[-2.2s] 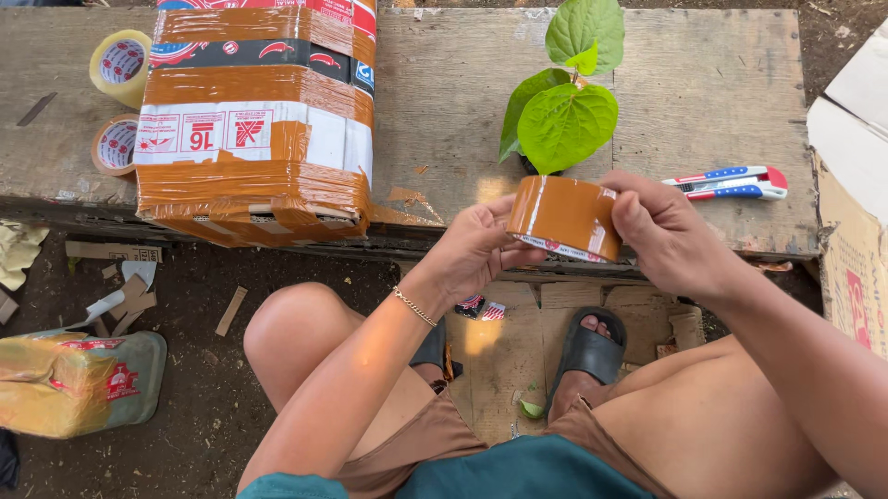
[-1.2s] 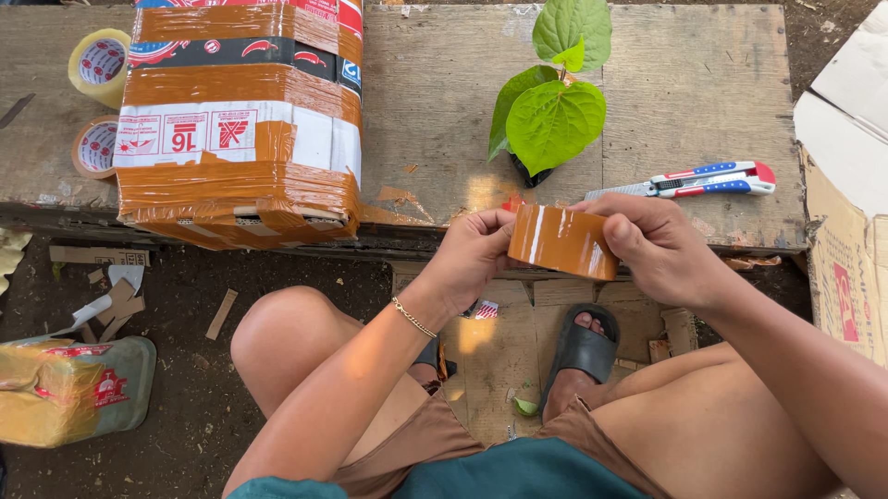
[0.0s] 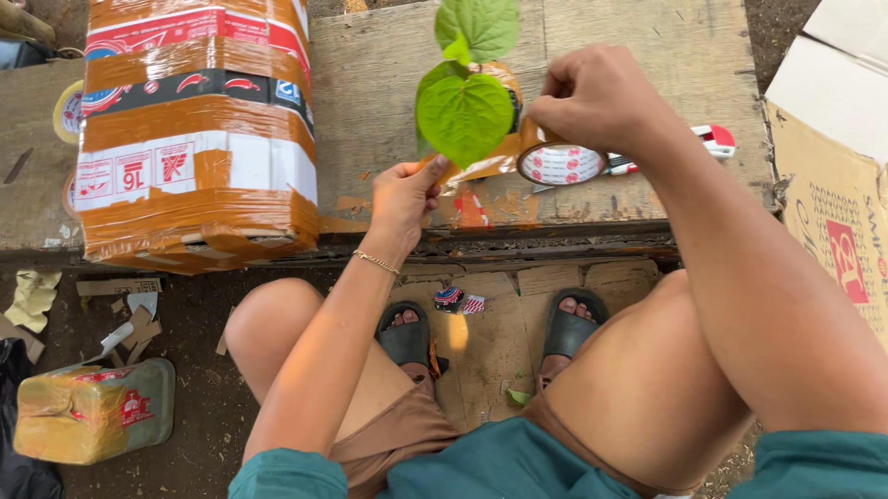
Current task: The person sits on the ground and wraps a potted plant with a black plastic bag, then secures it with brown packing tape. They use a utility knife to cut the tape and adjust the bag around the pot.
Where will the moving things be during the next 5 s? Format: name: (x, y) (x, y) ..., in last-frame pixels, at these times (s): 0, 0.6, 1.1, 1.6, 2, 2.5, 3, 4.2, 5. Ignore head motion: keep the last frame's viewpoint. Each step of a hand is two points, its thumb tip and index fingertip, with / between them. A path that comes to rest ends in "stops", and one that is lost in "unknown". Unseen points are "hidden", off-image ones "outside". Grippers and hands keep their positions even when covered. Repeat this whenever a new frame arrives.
brown packing tape roll: (561, 152) (523, 138) (530, 167) (526, 127) (537, 120) (545, 127) (543, 134) (480, 193) (476, 195)
potted plant in black plastic bag: (475, 108) (475, 108) (475, 108) (475, 108) (468, 101) (479, 95) (472, 101) (452, 89) (460, 106)
left hand: (443, 158)/(433, 173) (413, 145)/(402, 142) (427, 172)/(418, 176) (403, 140)/(390, 130) (414, 120)/(400, 113) (422, 106)/(421, 90) (430, 108)/(439, 97) (457, 108)/(446, 86) (505, 152)/(489, 94)
right hand: (541, 108)/(554, 108) (491, 94)/(513, 90) (490, 140)/(507, 130) (490, 82)/(514, 86) (512, 74)/(534, 77) (526, 90)/(543, 91) (502, 117)/(539, 119) (465, 171)/(468, 154) (465, 214)/(467, 204)

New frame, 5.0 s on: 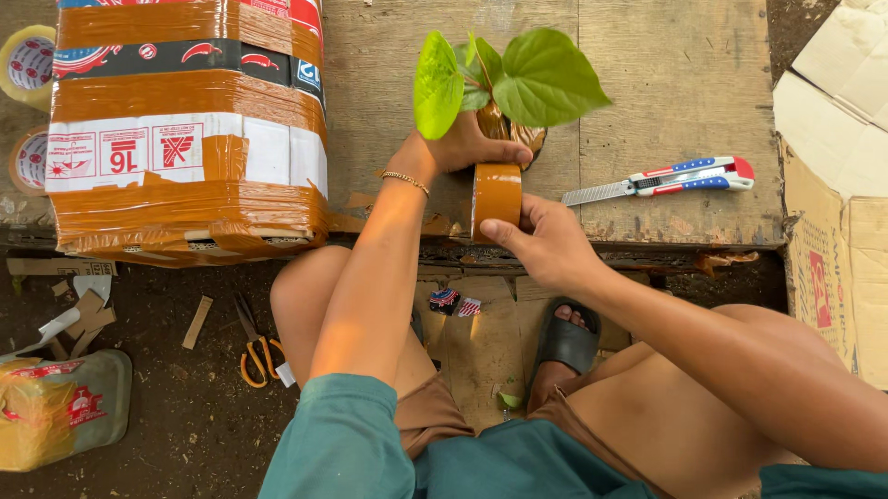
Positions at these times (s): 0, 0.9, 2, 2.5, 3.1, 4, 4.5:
brown packing tape roll: (497, 204) (500, 232) (532, 220) (535, 219) (524, 219) (468, 229) (477, 226)
red, white and blue utility knife: (666, 180) (666, 180) (635, 186) (618, 196) (584, 218) stops
left hand: (530, 162)/(513, 98) (498, 200)/(463, 189) (534, 211)/(504, 187) (539, 207)/(507, 186) (525, 205)/(493, 183) (476, 233)/(436, 195) (499, 265)/(450, 225)
right hand: (486, 223)/(485, 212) (553, 249)/(556, 219) (620, 189)/(559, 171) (598, 206)/(569, 183) (629, 180)/(622, 136) (496, 176)/(525, 89) (521, 244)/(511, 223)

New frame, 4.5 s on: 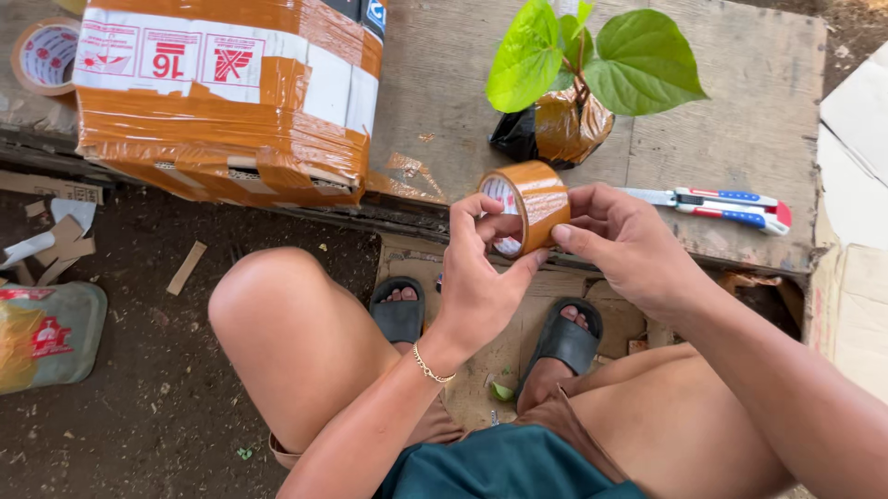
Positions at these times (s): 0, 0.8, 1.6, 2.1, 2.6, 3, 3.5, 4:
brown packing tape roll: (524, 208) (560, 252) (629, 216) (659, 152) (644, 127) stops
left hand: (544, 251)/(500, 202) (516, 222)/(522, 223) (506, 200)/(510, 207) (551, 143)/(504, 149) (550, 116)/(501, 113) (552, 111)/(510, 96) (534, 104)/(519, 108) (493, 106)/(497, 121)
right hand: (565, 234)/(554, 211) (572, 272)/(564, 238) (613, 202)/(637, 216) (628, 137)/(651, 138) (620, 110)/(642, 112) (622, 109)/(640, 114) (620, 111)/(633, 109) (622, 113)/(624, 113)

